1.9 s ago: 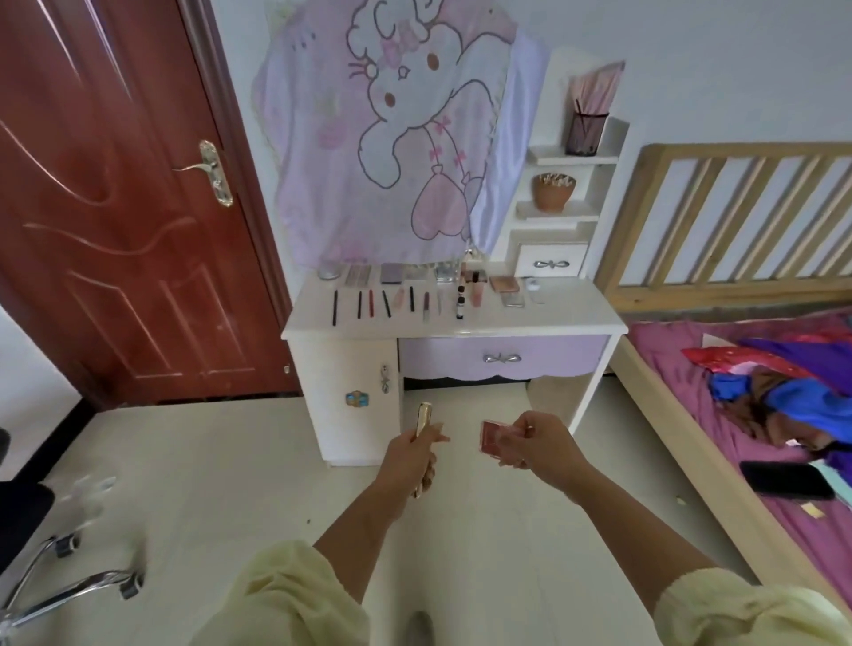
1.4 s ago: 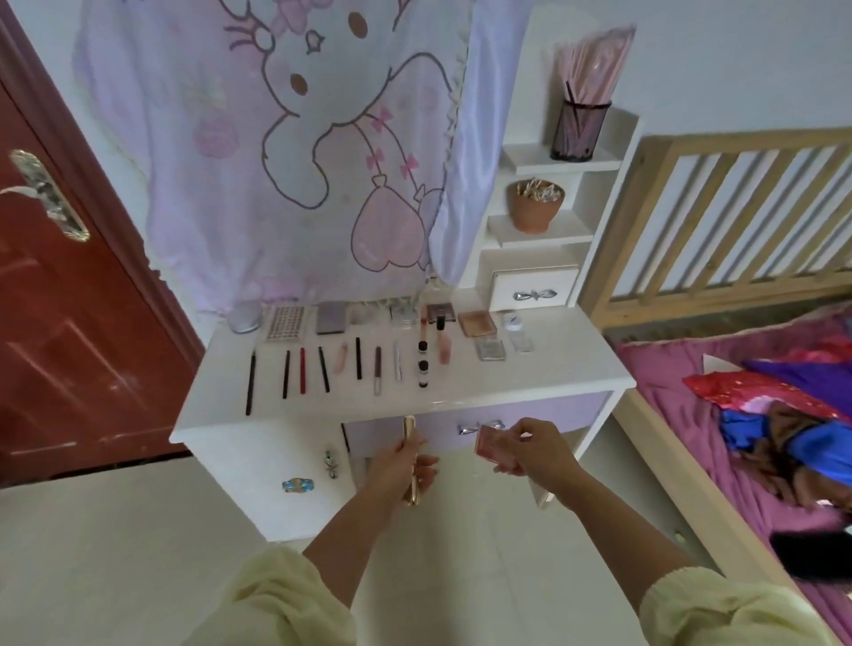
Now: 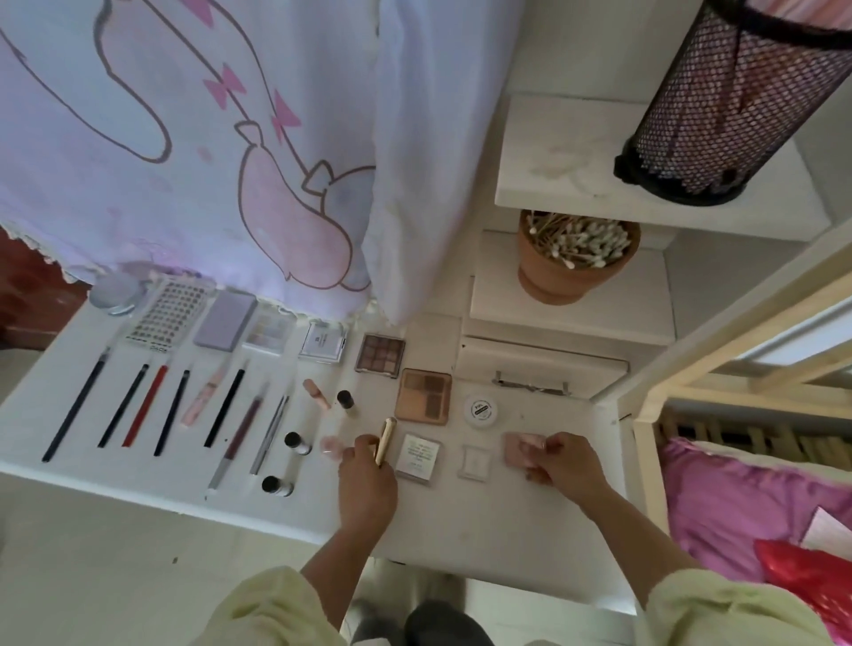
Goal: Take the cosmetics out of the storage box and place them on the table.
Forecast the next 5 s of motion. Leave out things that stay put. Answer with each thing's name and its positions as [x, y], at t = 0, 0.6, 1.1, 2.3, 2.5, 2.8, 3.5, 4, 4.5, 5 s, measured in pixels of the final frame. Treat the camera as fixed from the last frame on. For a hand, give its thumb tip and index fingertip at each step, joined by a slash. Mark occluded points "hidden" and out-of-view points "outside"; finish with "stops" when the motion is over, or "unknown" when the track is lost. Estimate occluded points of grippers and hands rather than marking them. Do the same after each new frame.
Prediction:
left hand: [379, 463]/[379, 441] [395, 458]/[385, 445] [393, 465]/[378, 446] outside unknown
right hand: [524, 447]/[539, 455] [537, 443]/[556, 465] [523, 428]/[544, 438] outside unknown

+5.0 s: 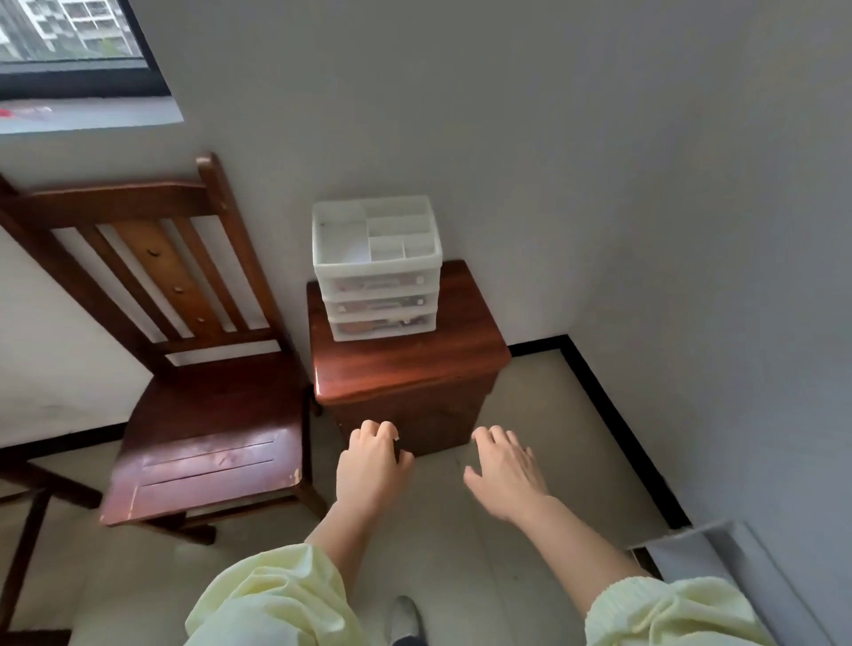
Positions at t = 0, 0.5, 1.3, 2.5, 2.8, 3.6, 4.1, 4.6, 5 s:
clear plastic organizer drawer: [383, 326] [383, 326] [383, 327] [386, 331] [389, 342] stops
rounded pink compact: hidden hidden hidden [357, 307] [357, 307] [368, 316] [371, 317] [377, 294] [411, 270]
white bottle with gold cap: hidden hidden hidden [390, 290] [390, 290] [396, 308] [397, 309] [402, 280] [451, 262]
left hand: [399, 445]/[394, 431] [375, 348]/[362, 334] [361, 325]/[347, 311] [350, 335]/[336, 327] [346, 340]/[335, 336] [355, 335]/[361, 324] [362, 334]/[358, 329] [375, 320]/[364, 314] [425, 298]/[416, 286]
right hand: [468, 456]/[473, 438] [424, 356]/[429, 344] [408, 327]/[412, 312] [387, 336]/[382, 335] [390, 340]/[386, 349] [418, 334]/[411, 333] [417, 335]/[407, 330] [407, 317]/[404, 308] [457, 297]/[463, 297]

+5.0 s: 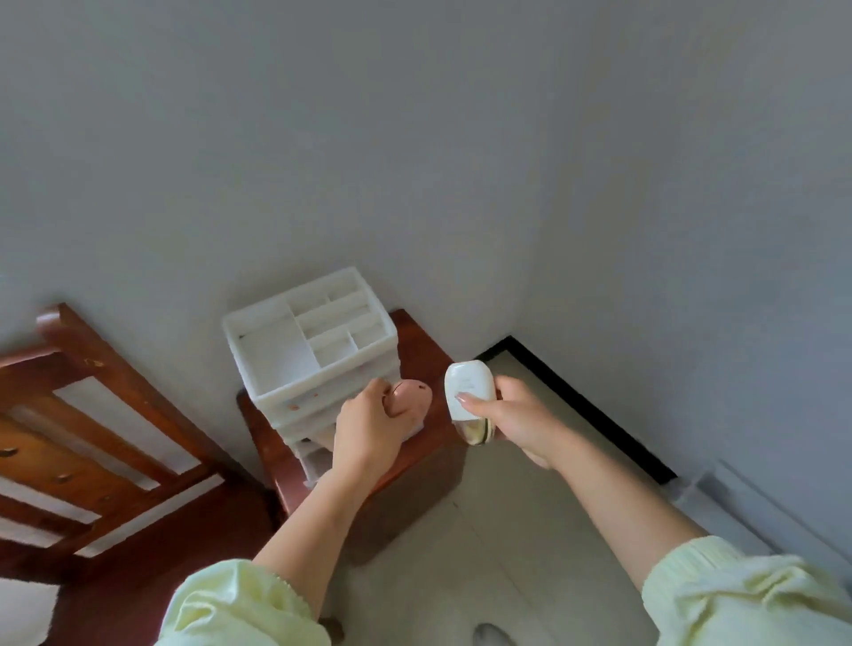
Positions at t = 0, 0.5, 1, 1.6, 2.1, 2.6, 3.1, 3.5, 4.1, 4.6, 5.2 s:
rounded pink compact: [407, 402] outside hidden hidden hidden hidden hidden hidden hidden hidden hidden
left hand: [419, 408]/[403, 394] outside unknown
right hand: [462, 401]/[464, 392] outside unknown

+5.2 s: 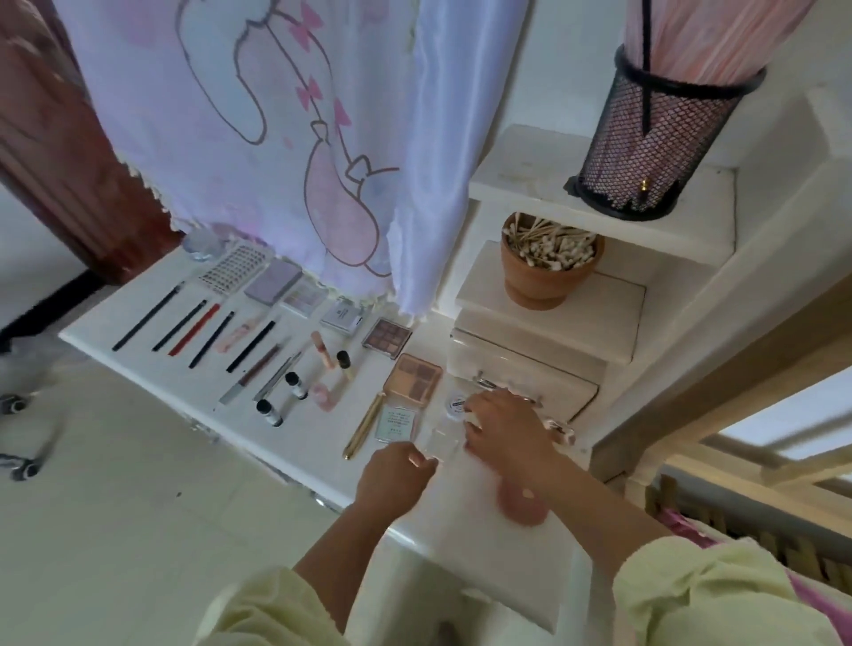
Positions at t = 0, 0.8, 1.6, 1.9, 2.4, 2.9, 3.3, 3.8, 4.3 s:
left hand: [430, 456]/[419, 464] outside unknown
right hand: [460, 413]/[456, 399] outside unknown

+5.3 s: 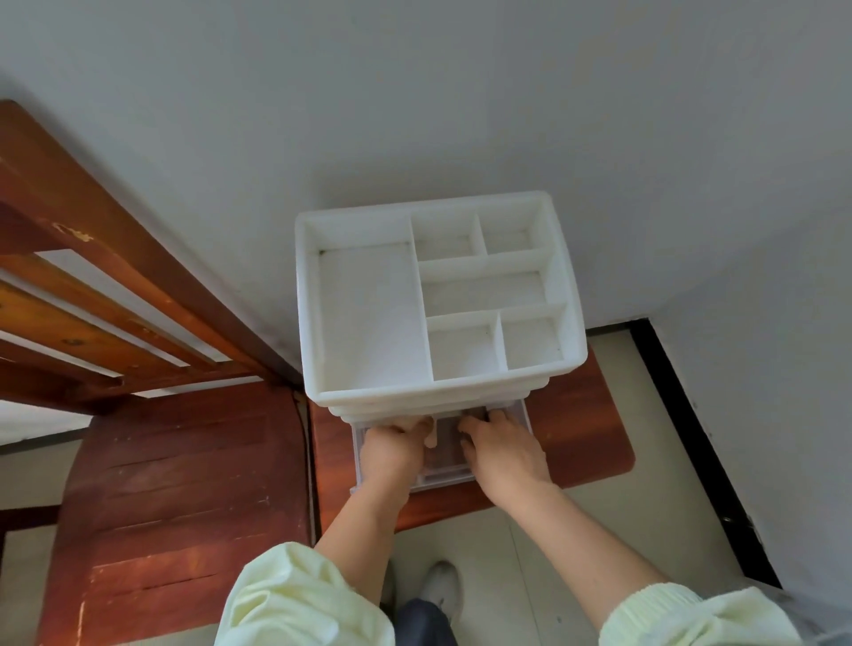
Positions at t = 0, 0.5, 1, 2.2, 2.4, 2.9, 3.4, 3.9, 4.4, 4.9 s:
clear plastic organizer drawer: [445, 457] [445, 457] [445, 457] [435, 422] [438, 426] [438, 426] [438, 426] hidden hidden hidden
beige cosmetic tube: [419, 429] [414, 452] [411, 484] [428, 477] [433, 466] [562, 550] hidden hidden hidden hidden
foundation bottle with black cap: [471, 420] [477, 421] [502, 468] [539, 414] [541, 412] [707, 603] hidden hidden hidden hidden
left hand: [429, 423]/[428, 445] [436, 472]/[432, 478] [423, 515]/[427, 507] [430, 518]/[428, 507] [433, 507]/[424, 507] [570, 639]/[543, 612] unknown
right hand: [469, 433]/[461, 420] [509, 447]/[481, 430] [518, 481]/[508, 438] [538, 410]/[519, 401] [539, 412]/[521, 403] [716, 618]/[681, 599] unknown

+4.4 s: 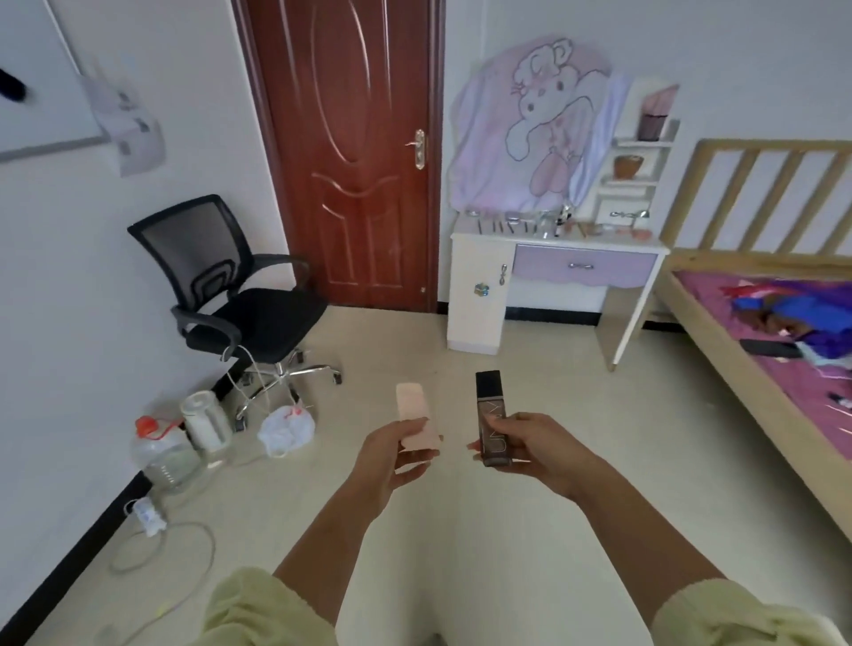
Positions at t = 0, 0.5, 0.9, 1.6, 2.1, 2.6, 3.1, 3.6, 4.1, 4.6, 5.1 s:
beige cosmetic tube: [417, 417] [519, 249] [590, 210] [634, 175] [644, 170] [658, 172] [657, 174] [651, 177] [646, 177] [646, 177] hidden
foundation bottle with black cap: [493, 418] [564, 296] [619, 255] [653, 212] [660, 213] [661, 221] [657, 228] [653, 228] [652, 220] [653, 208] [652, 198]
left hand: [429, 419]/[431, 419] [518, 295]/[519, 298] [584, 254]/[580, 260] [626, 212]/[626, 219] [633, 215]/[627, 223] [643, 225]/[636, 230] [640, 231]/[633, 232] [626, 231]/[619, 234] [616, 232]/[615, 231] [653, 218]/[645, 215] [658, 198]/[656, 201]
right hand: [488, 413]/[486, 422] [561, 289]/[558, 301] [617, 247]/[612, 258] [645, 213]/[647, 215] [651, 213]/[656, 214] [654, 226]/[657, 219] [650, 231]/[652, 225] [647, 230]/[649, 227] [645, 222]/[648, 220] [652, 197]/[661, 199] [654, 185]/[654, 196]

